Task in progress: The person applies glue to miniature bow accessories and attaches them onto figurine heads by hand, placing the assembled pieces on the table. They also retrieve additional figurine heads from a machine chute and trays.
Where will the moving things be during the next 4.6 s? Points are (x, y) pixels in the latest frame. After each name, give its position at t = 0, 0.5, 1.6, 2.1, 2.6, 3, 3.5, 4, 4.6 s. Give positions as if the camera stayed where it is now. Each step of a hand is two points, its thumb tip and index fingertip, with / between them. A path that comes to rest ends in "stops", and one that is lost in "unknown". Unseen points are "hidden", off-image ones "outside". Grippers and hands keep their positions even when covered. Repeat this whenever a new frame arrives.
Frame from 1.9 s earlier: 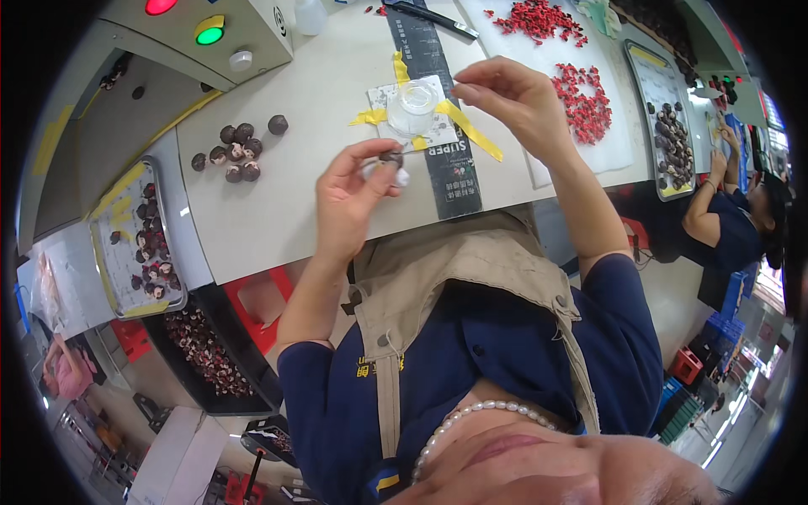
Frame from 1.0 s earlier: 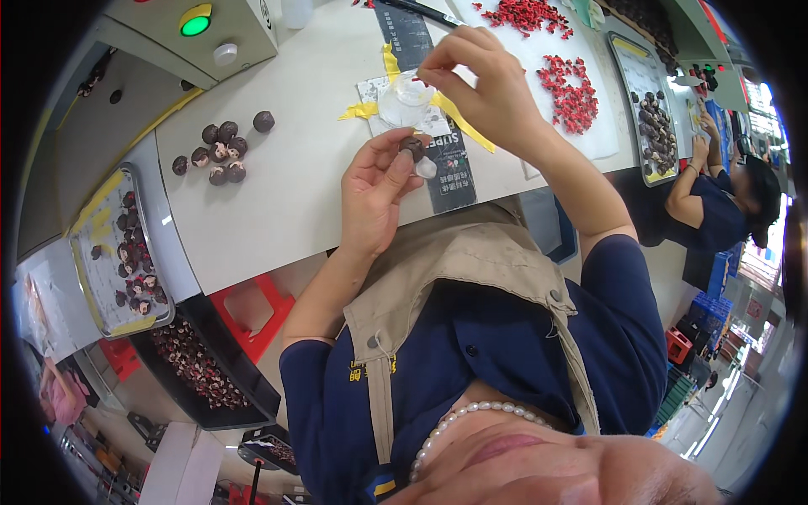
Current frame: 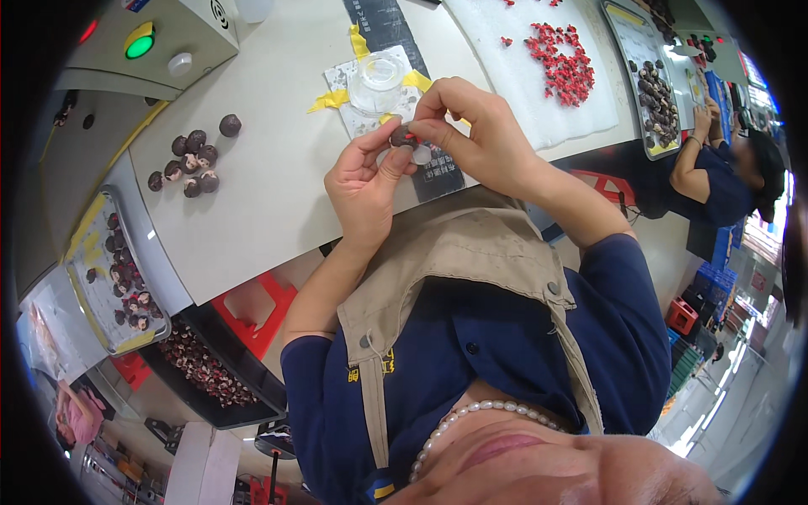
brown-haired figurine head: (230, 125) (230, 125) (248, 114) (327, 131) (376, 153) (381, 141) (402, 124) (407, 131) (337, 158)
miniature red bow: hidden hidden hidden (463, 39) (386, 60) (378, 68) (412, 117) (415, 130) (347, 155)
left hand: (404, 147)/(392, 117) (391, 159)/(377, 129) (249, 121)/(243, 92) (312, 138)/(317, 110) (365, 155)/(371, 130) (377, 146)/(380, 119) (401, 135)/(392, 103) (406, 143)/(393, 112) (342, 168)/(323, 143)
right hand: (420, 130)/(426, 121) (423, 134)/(422, 127) (491, 24)/(493, 18) (477, 38)/(470, 30) (395, 53)/(401, 48) (391, 58)/(395, 55) (424, 112)/(432, 102) (428, 121)/(438, 113) (453, 77)/(454, 71)

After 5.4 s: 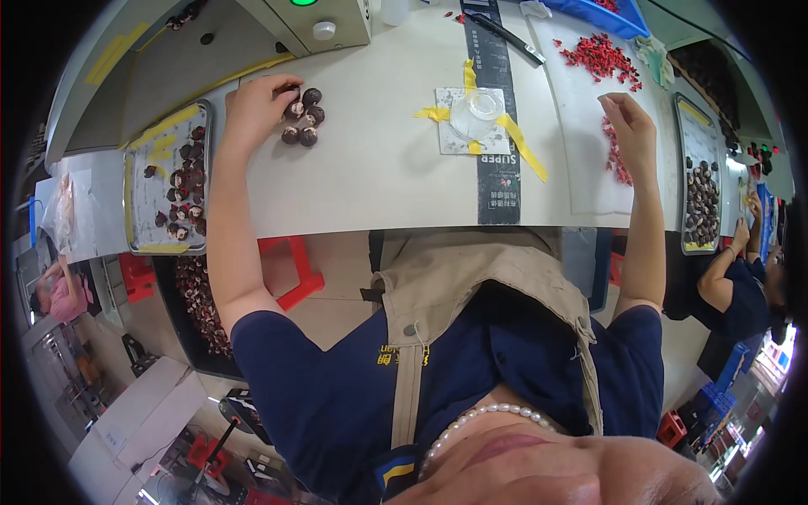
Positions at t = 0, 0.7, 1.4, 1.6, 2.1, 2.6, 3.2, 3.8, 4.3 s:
brown-haired figurine head: (305, 192) (230, 220) stops
brown-haired figurine head: (292, 92) (436, 171) (469, 169) (473, 158) (486, 156) (482, 157) (474, 154) (449, 151) (463, 162)
miniature red bow: hidden (509, 110) (482, 93) (499, 106) (495, 155) (482, 153) (469, 150) (443, 151) (458, 169)
left hand: (287, 95)/(294, 80) (425, 172)/(435, 151) (463, 173)/(472, 150) (469, 165)/(474, 141) (483, 164)/(485, 139) (480, 167)/(477, 139) (456, 152)/(476, 139) (426, 144)/(446, 129) (450, 160)/(463, 136)
right hand: (604, 102)/(605, 98) (520, 109)/(520, 105) (492, 91)/(496, 89) (508, 104)/(518, 102) (504, 152)/(513, 149) (498, 155)/(508, 155) (582, 156)/(584, 151) (605, 159)/(609, 158) (519, 183)/(529, 152)

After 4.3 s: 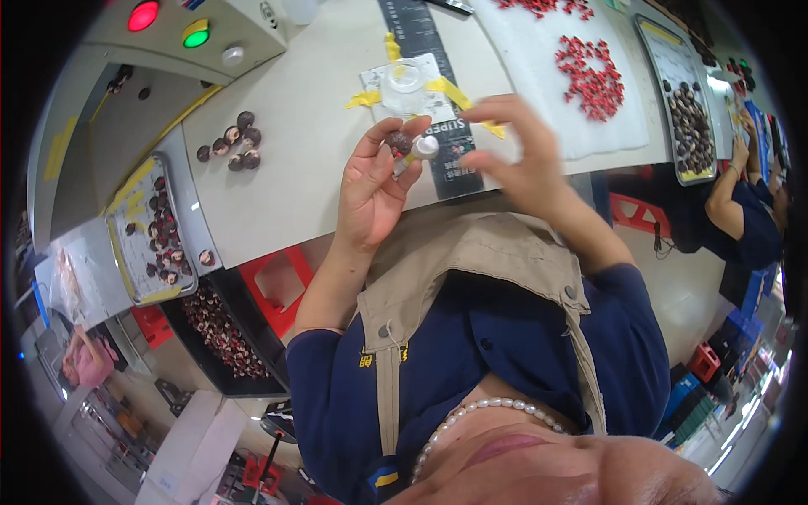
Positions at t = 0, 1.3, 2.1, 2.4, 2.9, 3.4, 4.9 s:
brown-haired figurine head: (206, 258) (206, 258) (206, 248) (193, 235) hidden hidden hidden
brown-haired figurine head: (399, 144) (454, 154) hidden hidden hidden hidden hidden
brown-haired figurine head: (203, 153) (203, 153) (203, 153) (203, 153) (203, 153) (206, 157) (412, 138)
miniature red bow: (398, 153) (450, 166) hidden hidden hidden hidden hidden
left hand: (383, 147)/(396, 116) (439, 149)/(456, 134) (214, 245)/(199, 241) (202, 231)/(184, 225) (134, 226)/(119, 220) (204, 162)/(196, 150) (411, 149)/(406, 118)
right hand: (467, 151)/(469, 114) (451, 172)/(448, 138) (568, 90)/(575, 82) (575, 79)/(570, 69) (571, 87)/(564, 75) (520, 93)/(520, 86) (431, 102)/(438, 95)

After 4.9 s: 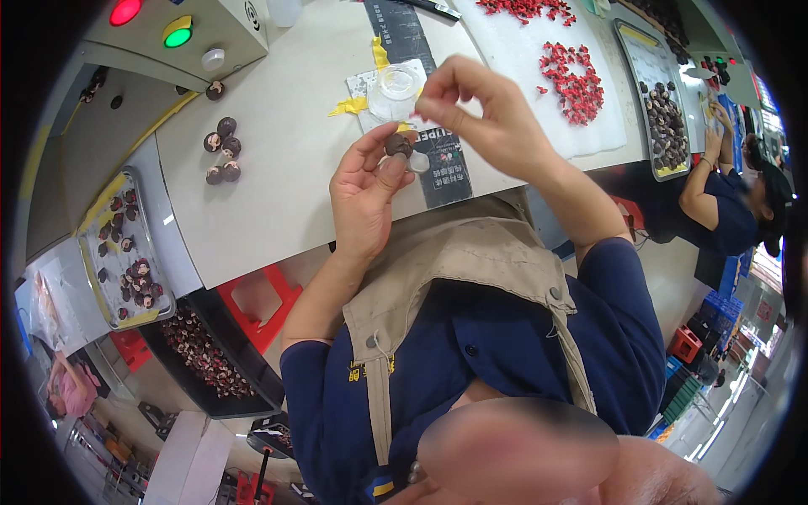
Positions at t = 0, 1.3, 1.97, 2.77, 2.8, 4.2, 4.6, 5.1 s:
brown-haired figurine head: (399, 145) (428, 155) (137, 261) hidden hidden hidden hidden hidden
brown-haired figurine head: (212, 141) (212, 141) (212, 141) (282, 155) (300, 154) (397, 146) (407, 145) (414, 152)
miniature red bow: (414, 115) (434, 148) hidden hidden hidden hidden hidden hidden
miniature red bow: hidden hidden hidden (452, 87) (444, 85) (424, 117) (415, 141) (422, 153)
left hand: (400, 157)/(393, 125) (433, 167)/(425, 137) (142, 244)/(130, 248) (282, 155)/(277, 129) (307, 160)/(301, 131) (398, 158)/(389, 126) (409, 158)/(397, 126) (419, 165)/(406, 133)
right hand: (424, 108)/(431, 101) (438, 153)/(456, 152) (531, 86)/(539, 84) (464, 73)/(456, 67) (454, 71)/(448, 67) (430, 111)/(438, 105) (422, 136)/(430, 131) (431, 146)/(447, 148)

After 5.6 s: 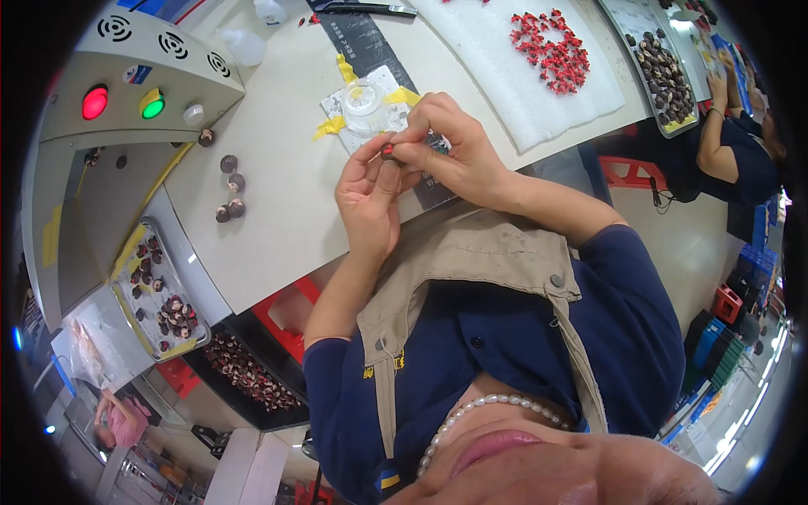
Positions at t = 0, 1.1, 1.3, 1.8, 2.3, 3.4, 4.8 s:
brown-haired figurine head: (393, 155) (334, 177) (218, 252) (174, 308) hidden hidden hidden
small white glue bottle: (269, 10) (269, 10) (276, 3) (318, 4) (409, 63) (404, 65) (285, 9)
left hand: (390, 161)/(385, 133) (303, 192)/(325, 153) (198, 273)/(196, 241) (172, 298)/(162, 302) (185, 266)/(171, 266) (201, 259)/(194, 253) (201, 247)/(194, 240)
right hand: (400, 157)/(414, 144) (338, 21)/(337, 0) (278, 9)/outside (324, 24)/(321, 9) (425, 67)/(401, 48) (422, 62)/(396, 49) (282, 18)/(288, 2)

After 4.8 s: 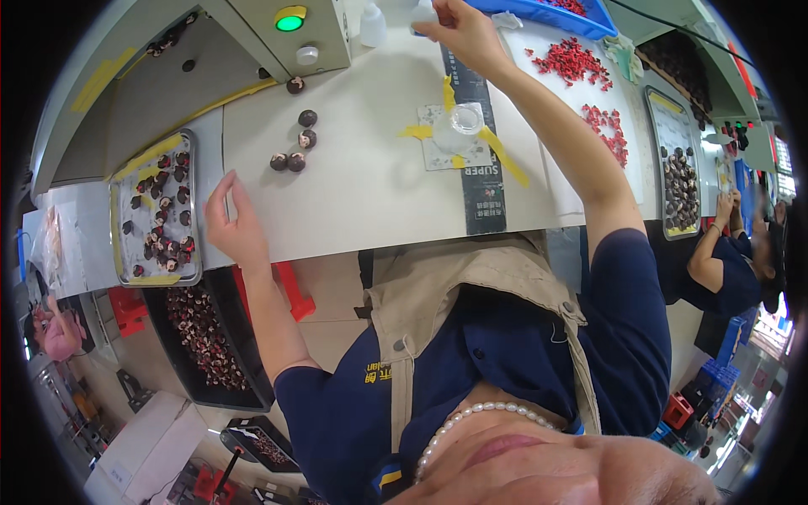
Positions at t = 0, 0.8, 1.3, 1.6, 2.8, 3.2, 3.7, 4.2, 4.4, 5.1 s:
brown-haired figurine head: (295, 85) (266, 95) (425, 149) (434, 155) (454, 172) (464, 170) (477, 175) (490, 178) (450, 169) hidden
small white glue bottle: (424, 15) (401, 15) (401, 15) (401, 15) (401, 15) (401, 15) (401, 15) (401, 15) (401, 15) hidden
miniature red bow: hidden (605, 83) (562, 83) (530, 126) (482, 135) (473, 168) (486, 177) (463, 174) (455, 172) hidden
left hand: (237, 184)/(232, 174) (276, 95)/(271, 91) (410, 150)/(413, 122) (421, 161)/(423, 134) (450, 178)/(453, 152) (458, 177)/(459, 151) (474, 184)/(468, 156) (489, 188)/(486, 162) (447, 178)/(438, 148) (289, 119)/(283, 102)
right hand: (417, 21)/(425, 10) (596, 92)/(600, 89) (567, 91)/(565, 83) (544, 126)/(543, 117) (490, 132)/(494, 129) (482, 164)/(489, 165) (498, 165)/(506, 166) (502, 180)/(510, 182) (533, 142)/(538, 140) (576, 102)/(579, 99)

